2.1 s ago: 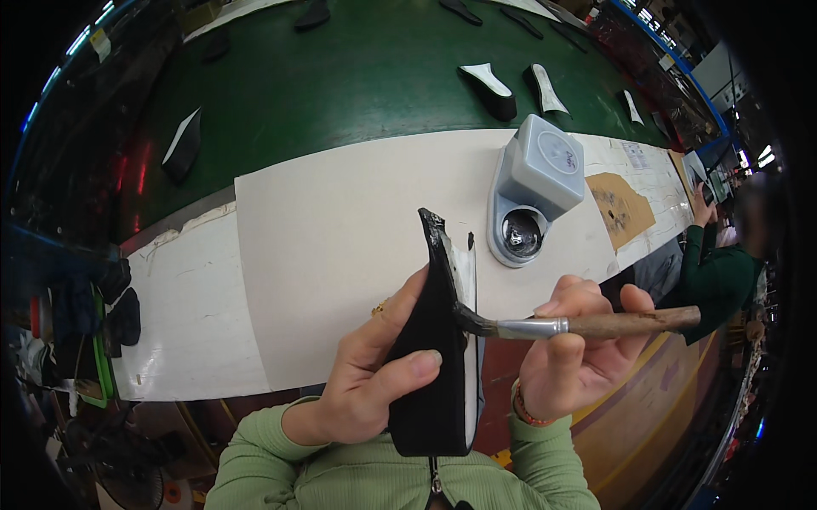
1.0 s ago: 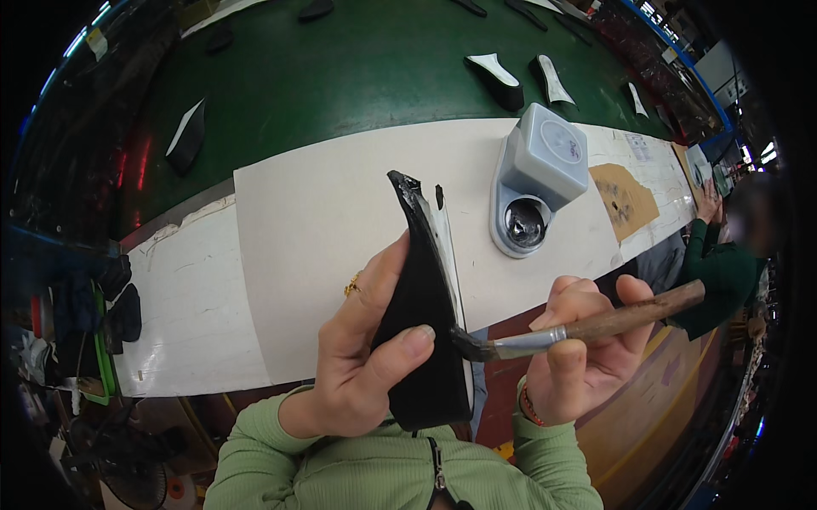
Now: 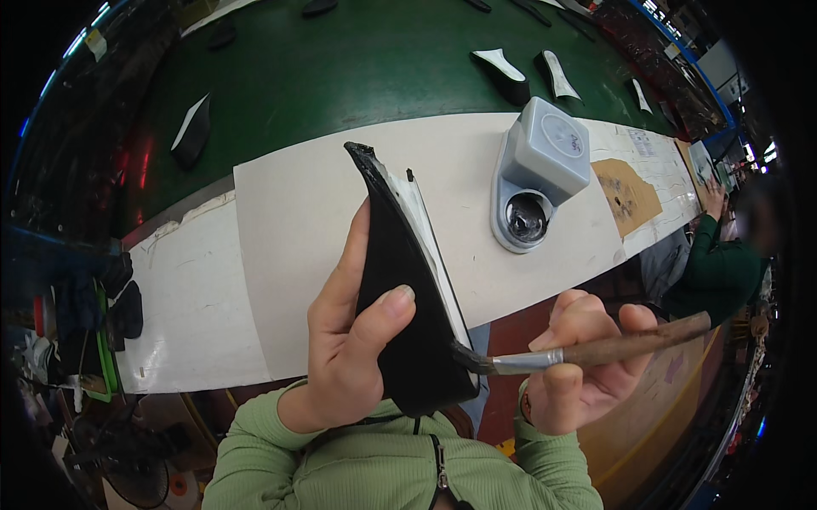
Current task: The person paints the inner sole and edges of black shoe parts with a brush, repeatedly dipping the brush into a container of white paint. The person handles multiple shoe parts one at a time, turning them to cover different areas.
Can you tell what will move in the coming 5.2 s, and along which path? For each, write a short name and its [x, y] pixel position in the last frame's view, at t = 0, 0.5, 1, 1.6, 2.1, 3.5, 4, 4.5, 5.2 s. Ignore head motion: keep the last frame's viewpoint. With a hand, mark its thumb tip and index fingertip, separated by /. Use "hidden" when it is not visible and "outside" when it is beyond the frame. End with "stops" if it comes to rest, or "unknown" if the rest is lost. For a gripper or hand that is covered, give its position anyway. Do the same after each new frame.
black wedge shoe sole with white inner face: [411, 291] [410, 292] [414, 299] [415, 315] [413, 327] [348, 298] [322, 267] [385, 296] [383, 290]
paintbrush with wooden handle: [582, 353] [583, 364] [584, 375] [578, 391] [568, 403] [583, 215] [568, 207] [534, 261] [586, 293]
left hand: [394, 300]/[365, 199] [394, 280]/[376, 198] [401, 268]/[399, 207] [403, 276]/[419, 234] [405, 284]/[433, 254] [270, 275]/[339, 262] [331, 309]/[283, 237] [418, 349]/[362, 241] [412, 340]/[349, 246]
right hand: [535, 377]/[633, 299] [535, 388]/[635, 317] [527, 398]/[632, 334] [501, 407]/[618, 359] [490, 435]/[616, 372] [573, 217]/[598, 192] [557, 210]/[569, 188] [551, 261]/[544, 190] [584, 313]/[638, 213]

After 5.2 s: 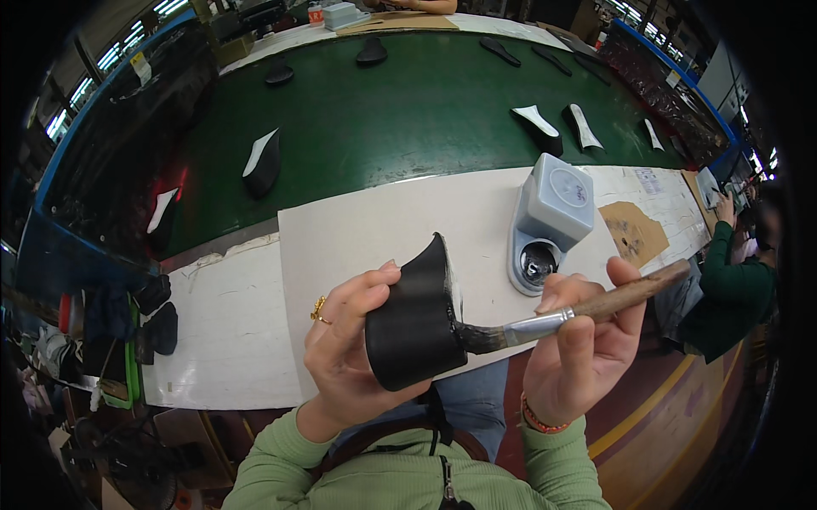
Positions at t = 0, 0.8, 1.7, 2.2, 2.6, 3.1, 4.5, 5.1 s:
black wedge shoe sole with white inner face: [416, 319] [421, 329] [433, 330] [442, 337] [448, 342] [449, 339] [442, 331] [438, 331]
paintbrush with wooden handle: [574, 314] [589, 317] [592, 342] [590, 346] [585, 346] [583, 348] [576, 331] [577, 344]
left hand: [438, 363]/[393, 282] [443, 365]/[401, 276] [450, 377]/[417, 272] [453, 375]/[437, 284] [451, 368]/[445, 305] [447, 361]/[446, 303] [439, 351]/[434, 292] [436, 347]/[430, 289]
right hand: [571, 326]/[617, 248] [575, 340]/[633, 242] [531, 367]/[644, 293] [526, 394]/[635, 291] [522, 361]/[624, 304] [520, 365]/[618, 310] [539, 350]/[618, 295] [531, 362]/[608, 311]

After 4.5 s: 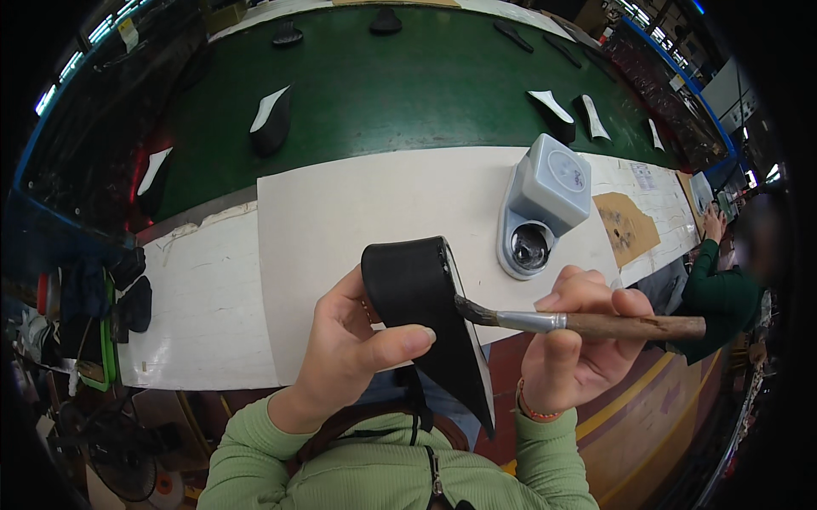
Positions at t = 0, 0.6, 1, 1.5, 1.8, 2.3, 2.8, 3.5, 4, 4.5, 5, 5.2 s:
black wedge shoe sole with white inner face: [429, 314] [425, 314] [435, 340] [400, 323] [392, 314] [408, 304] [440, 324] [432, 310] [427, 301] [421, 293] [416, 289] [413, 286]
paintbrush with wooden handle: [580, 324] [579, 339] [581, 318] [607, 273] [577, 239] [557, 252] [552, 285] [576, 305] [577, 313] [574, 320] [572, 327] [572, 331]
left hand: [426, 337]/[421, 270] [423, 333]/[417, 267] [404, 321]/[429, 284] [360, 263]/[404, 266] [356, 284]/[393, 280] [385, 295]/[403, 273] [412, 335]/[440, 282] [435, 349]/[421, 264] [438, 344]/[409, 255] [434, 338]/[402, 248] [431, 332]/[399, 247] [429, 329]/[398, 248]
right hand: [539, 343]/[627, 289] [527, 355]/[614, 305] [533, 349]/[608, 302] [585, 280]/[620, 241] [565, 243]/[589, 219] [561, 250]/[562, 227] [548, 297]/[576, 229] [564, 317]/[623, 255] [553, 327]/[621, 262] [542, 335]/[615, 273] [537, 343]/[610, 277] [538, 346]/[610, 280]

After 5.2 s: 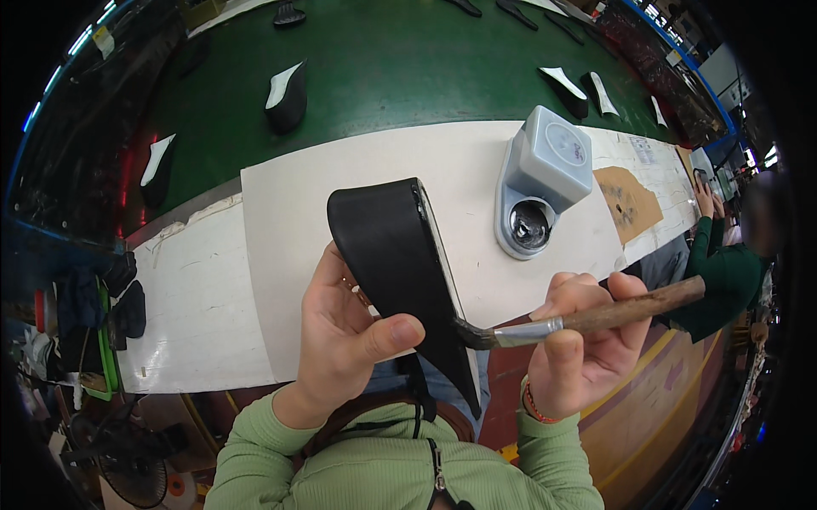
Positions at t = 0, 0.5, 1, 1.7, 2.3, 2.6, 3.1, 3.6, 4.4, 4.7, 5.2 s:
black wedge shoe sole with white inner face: [403, 275] [397, 268] [388, 260] [391, 260] [411, 272] [409, 272] [403, 267] [395, 259] [386, 258] [396, 284] [398, 271]
paintbrush with wooden handle: [580, 321] [580, 334] [581, 346] [594, 335] [578, 300] [580, 308] [579, 319] [577, 336] [608, 293] [586, 220] [558, 236]
left hand: [421, 324]/[387, 233] [415, 316]/[381, 232] [402, 302]/[371, 225] [393, 287]/[371, 222] [429, 317]/[386, 226] [430, 315]/[383, 223] [424, 308]/[378, 223] [412, 300]/[370, 223] [378, 265]/[373, 228] [367, 258]/[392, 253] [382, 266]/[395, 243]
right hand: [543, 339]/[620, 264] [535, 351]/[620, 281] [545, 380]/[620, 288] [576, 351]/[634, 278] [548, 317]/[622, 257] [541, 324]/[621, 264] [523, 338]/[609, 281] [516, 352]/[602, 300] [593, 296]/[627, 251] [574, 222]/[592, 199] [560, 235]/[562, 206]

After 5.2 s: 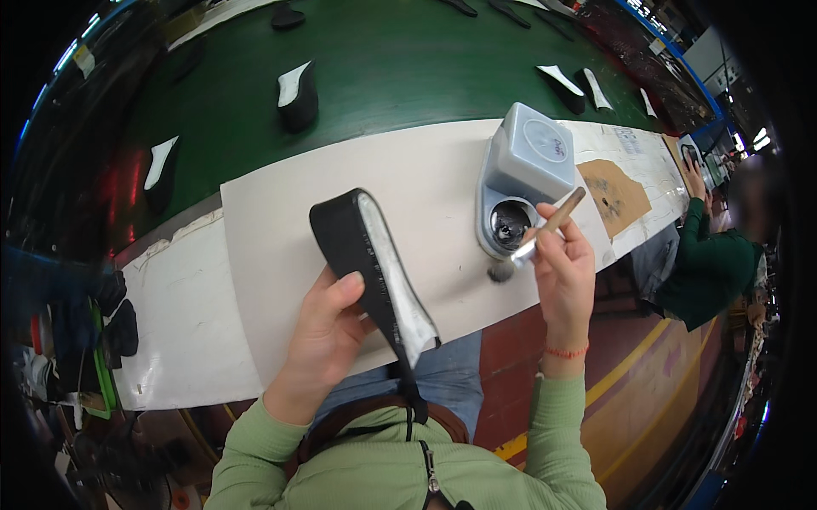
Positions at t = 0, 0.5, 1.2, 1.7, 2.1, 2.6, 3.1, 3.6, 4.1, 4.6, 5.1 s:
black wedge shoe sole with white inner face: [374, 280] [377, 282] [346, 271] [338, 267] [338, 262] [343, 264] [358, 267] [366, 273] [371, 292] [371, 299] [341, 301]
paintbrush with wooden handle: [539, 236] [535, 295] [550, 324] [550, 326] [551, 333] [555, 352] [562, 378] [565, 356] [473, 431] [482, 422] [461, 436]
left hand: [356, 278]/[371, 252] [383, 296]/[391, 241] [381, 309]/[343, 232] [376, 302]/[333, 227] [371, 294]/[331, 226] [362, 280]/[333, 226] [355, 262]/[347, 230] [332, 256]/[372, 235] [320, 263]/[388, 244] [325, 264]/[392, 245] [294, 268]/[369, 227]
right hand: [540, 234]/[543, 204] [524, 308]/[560, 239] [524, 343]/[581, 268] [507, 352]/[572, 271] [501, 357]/[568, 281] [494, 373]/[575, 309] [499, 401]/[587, 344] [539, 392]/[593, 306] [434, 421]/[470, 442] [439, 427]/[475, 436] [430, 422]/[453, 453]

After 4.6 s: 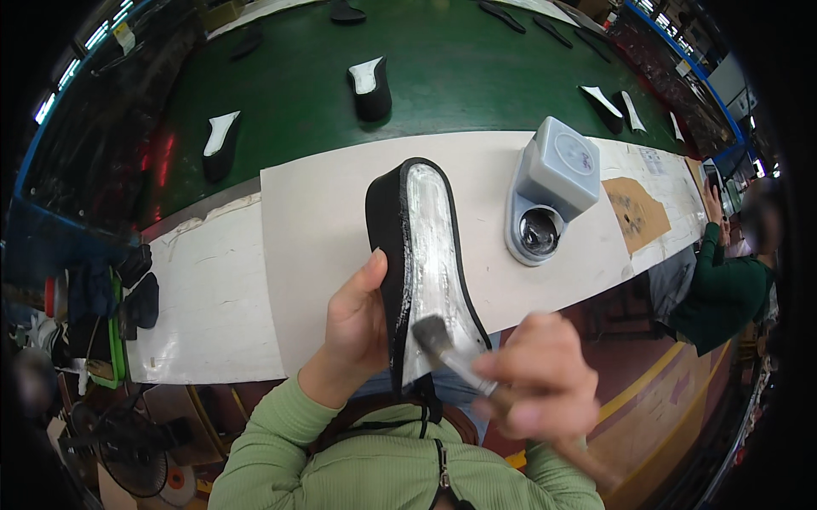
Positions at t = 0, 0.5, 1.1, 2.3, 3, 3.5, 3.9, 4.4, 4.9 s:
black wedge shoe sole with white inner face: [423, 272] [400, 267] [399, 272] [486, 96] [516, 68] [515, 81] stops
paintbrush with wooden handle: [511, 402] [488, 417] [501, 409] [617, 240] stops
left hand: [367, 248]/[429, 239] [338, 248]/[409, 220] [342, 253]/[413, 223] [432, 98]/[452, 101] [481, 73]/[495, 73] [468, 83]/[469, 87] [434, 138]/[434, 125] [392, 147]/[393, 135] [391, 144]/[392, 133]
right hand: [468, 408]/[506, 412] [457, 405]/[481, 431] [464, 399]/[486, 417] [618, 241]/[624, 233] [618, 245]/[624, 238] [616, 240]/[624, 234] [613, 237]/[621, 232] [624, 241]/[628, 236] [621, 238]/[625, 233]

